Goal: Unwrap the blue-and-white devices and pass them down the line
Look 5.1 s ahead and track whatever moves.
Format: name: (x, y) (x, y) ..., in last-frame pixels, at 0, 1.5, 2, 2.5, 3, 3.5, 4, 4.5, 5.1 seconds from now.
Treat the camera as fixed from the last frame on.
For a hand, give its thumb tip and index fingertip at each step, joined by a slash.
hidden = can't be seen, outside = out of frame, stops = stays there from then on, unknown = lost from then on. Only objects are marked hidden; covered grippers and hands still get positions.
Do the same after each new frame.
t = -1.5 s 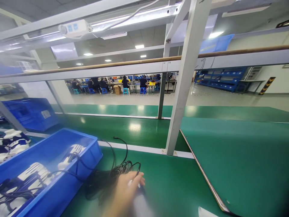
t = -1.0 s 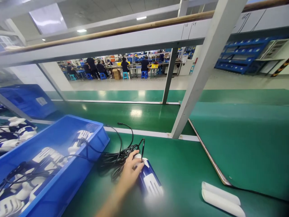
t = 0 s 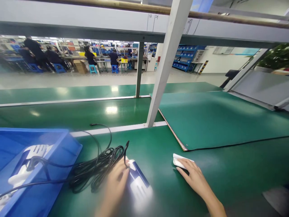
blue-and-white device with black cord: (137, 181) (133, 172) (133, 172) (133, 172) (133, 172) (137, 183) (130, 184) (122, 182) (121, 181)
curled white label backing sheet: (182, 161) (147, 179) (165, 195) (167, 199) (163, 192) (175, 164) (162, 157) stops
small barcode sticker: hidden hidden (158, 185) (159, 188) (167, 157) (182, 132) (156, 179) (132, 193) (130, 187)
right hand: (179, 167)/(176, 161) (155, 195)/(149, 184) (162, 188)/(158, 182) (165, 185)/(165, 190) (168, 187)/(168, 163) (177, 147)/(183, 134) (160, 176)/(160, 178) (137, 185)/(136, 177) (134, 181)/(135, 175)

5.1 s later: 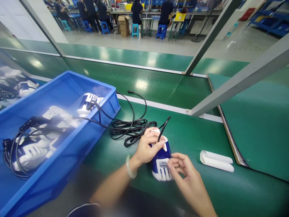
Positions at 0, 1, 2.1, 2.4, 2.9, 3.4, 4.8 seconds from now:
blue-and-white device with black cord: (160, 157) (161, 157) (162, 163) (159, 163) (168, 83) (165, 68) (165, 68)
small barcode sticker: (163, 164) (163, 163) (164, 168) (173, 171) hidden hidden hidden
left hand: (164, 142)/(165, 150) (165, 143)/(166, 150) (170, 148)/(168, 153) (177, 158)/(175, 141) (171, 150)/(170, 146) (169, 149)/(172, 147) (176, 157)/(178, 164)
right hand: (170, 163)/(172, 157) (167, 164)/(170, 156) (183, 151)/(176, 138) (205, 103)/(191, 103) (214, 38)/(213, 29) (198, 72)/(198, 68) (224, 161)/(216, 152)

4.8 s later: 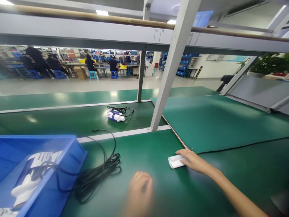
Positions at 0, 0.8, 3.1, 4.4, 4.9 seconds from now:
blue-and-white device with black cord: (32, 172) (32, 172) (37, 167) (153, 174) (139, 194)
curled white label backing sheet: (177, 161) (144, 181) (121, 123) stops
small barcode sticker: hidden (141, 170) hidden hidden (167, 148)
left hand: (149, 180)/(153, 187) (143, 170)/(140, 180) (41, 173)/(36, 172) (148, 134)/(134, 142) (132, 175)/(130, 187)
right hand: (182, 160)/(176, 154) (149, 167)/(146, 165) unknown

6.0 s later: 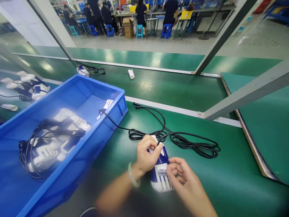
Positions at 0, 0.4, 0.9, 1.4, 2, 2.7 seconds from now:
right hand: (168, 168)/(168, 163) (167, 166)/(169, 162) (168, 167)/(170, 163) (169, 167)/(169, 163) (167, 168)/(167, 162) (163, 167)/(166, 155)

